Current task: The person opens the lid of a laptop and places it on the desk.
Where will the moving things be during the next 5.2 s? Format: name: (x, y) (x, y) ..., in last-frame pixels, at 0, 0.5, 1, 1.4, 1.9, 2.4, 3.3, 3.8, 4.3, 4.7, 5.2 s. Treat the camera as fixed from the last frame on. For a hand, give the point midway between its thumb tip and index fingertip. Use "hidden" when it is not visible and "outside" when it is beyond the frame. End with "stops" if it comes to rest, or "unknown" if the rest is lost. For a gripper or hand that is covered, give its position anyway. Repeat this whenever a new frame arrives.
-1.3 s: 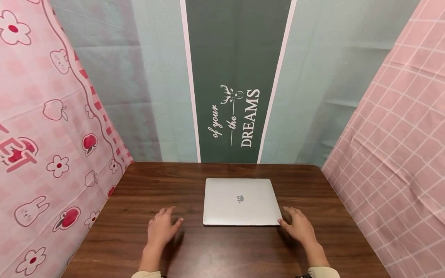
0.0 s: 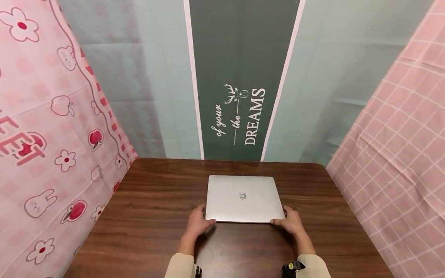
silver laptop: (243, 198) (243, 198) (241, 201) (238, 205) (235, 207) stops
left hand: (213, 216) (214, 216) (212, 219) (207, 224) (203, 226) (201, 231) stops
right hand: (284, 217) (282, 219) (280, 223) (277, 227) (274, 231) (274, 233) (265, 229) (250, 230) (239, 228) (233, 227) (232, 226)

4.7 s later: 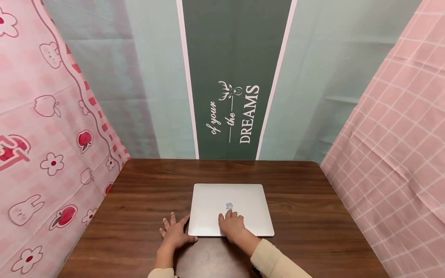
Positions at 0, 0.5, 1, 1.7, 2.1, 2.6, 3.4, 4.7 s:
right hand: (230, 227) (228, 226) (228, 226) (232, 225) (235, 219) (237, 206) (237, 186) (235, 160)

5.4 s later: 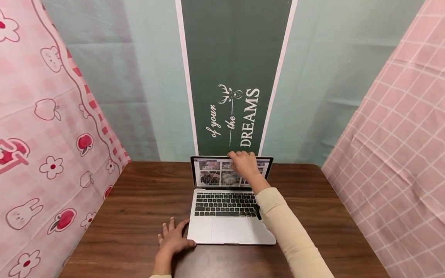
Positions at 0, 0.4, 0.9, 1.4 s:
right hand: (235, 159) (237, 153) (239, 152) (240, 149)

